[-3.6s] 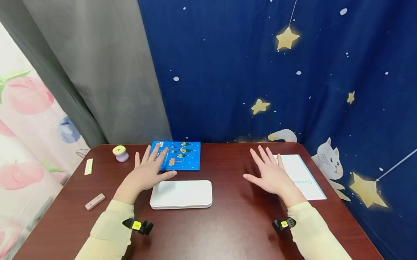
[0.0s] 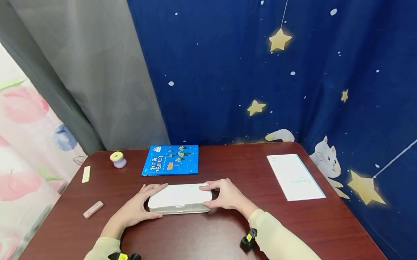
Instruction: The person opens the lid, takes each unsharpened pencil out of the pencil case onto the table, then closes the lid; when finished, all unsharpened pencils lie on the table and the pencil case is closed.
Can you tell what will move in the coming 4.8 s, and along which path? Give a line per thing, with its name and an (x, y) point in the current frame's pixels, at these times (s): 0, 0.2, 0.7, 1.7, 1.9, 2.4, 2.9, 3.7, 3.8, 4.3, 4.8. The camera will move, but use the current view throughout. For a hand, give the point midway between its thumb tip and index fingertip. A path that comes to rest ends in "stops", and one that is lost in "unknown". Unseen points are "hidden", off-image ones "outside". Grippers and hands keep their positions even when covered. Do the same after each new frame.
white pencil case: (180, 198) (179, 198) (180, 197) (182, 190) (183, 188) stops
left hand: (161, 199) (160, 199) (160, 198) (152, 193) (154, 193) stops
right hand: (196, 198) (196, 197) (196, 197) (201, 170) (203, 168) (204, 170) (208, 167) (194, 193) (194, 193) (194, 194) (201, 187)

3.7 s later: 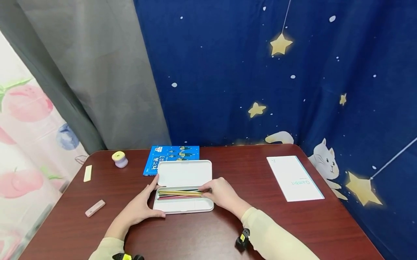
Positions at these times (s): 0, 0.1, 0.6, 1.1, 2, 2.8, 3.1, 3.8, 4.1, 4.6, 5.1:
yellow pencil: (182, 193) (182, 193) (183, 193) (184, 189) (230, 168) stops
right hand: (196, 193) (196, 193) (196, 194) (203, 187) (240, 168) (240, 167) (241, 168) (242, 167) (239, 160) (209, 178) (195, 190)

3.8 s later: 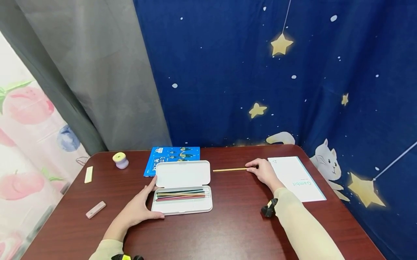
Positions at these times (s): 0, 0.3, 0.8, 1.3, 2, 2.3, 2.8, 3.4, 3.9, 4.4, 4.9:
yellow pencil: (181, 195) (181, 195) (181, 195) (181, 195) (181, 194) (181, 194) (185, 187) (222, 172) (235, 171) (235, 174) (235, 175)
right hand: (243, 167) (240, 161) (209, 179) (196, 191) (194, 193) (194, 193) (205, 184) (234, 170) (247, 170) (245, 172) (245, 174)

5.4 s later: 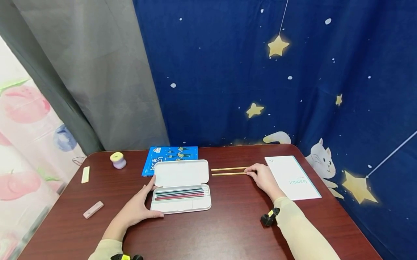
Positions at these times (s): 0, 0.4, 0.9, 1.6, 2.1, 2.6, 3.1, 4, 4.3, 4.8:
dark blue pencil: hidden hidden hidden (180, 191) (179, 192) (179, 192) (180, 192) (184, 190) (200, 184) (227, 177)
right hand: (242, 173) (241, 167) (218, 174) (195, 191) (193, 191) (193, 191) (193, 192) (199, 188) (214, 181) (237, 175)

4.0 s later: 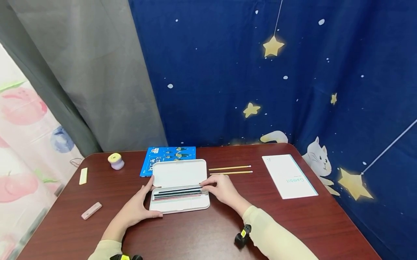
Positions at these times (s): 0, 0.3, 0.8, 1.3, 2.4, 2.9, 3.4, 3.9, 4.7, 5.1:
dark blue pencil: (182, 190) (198, 184) (224, 176) (230, 177) stops
right hand: (197, 187) (212, 180) (235, 175) (240, 176) (242, 177) (238, 169) (215, 174) (193, 188) (189, 194) (191, 194)

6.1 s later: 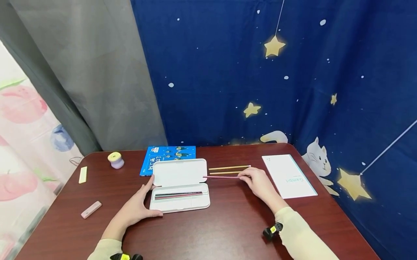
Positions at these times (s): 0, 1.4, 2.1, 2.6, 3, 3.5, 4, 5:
red pencil: (225, 177) (232, 183) stops
red pencil: (179, 196) (179, 196) (179, 196) (179, 196) (179, 196) (178, 195) (182, 186) (227, 184)
right hand: (235, 177) (242, 182) (229, 172) (199, 186) (193, 191) (191, 191) (198, 185) (241, 182)

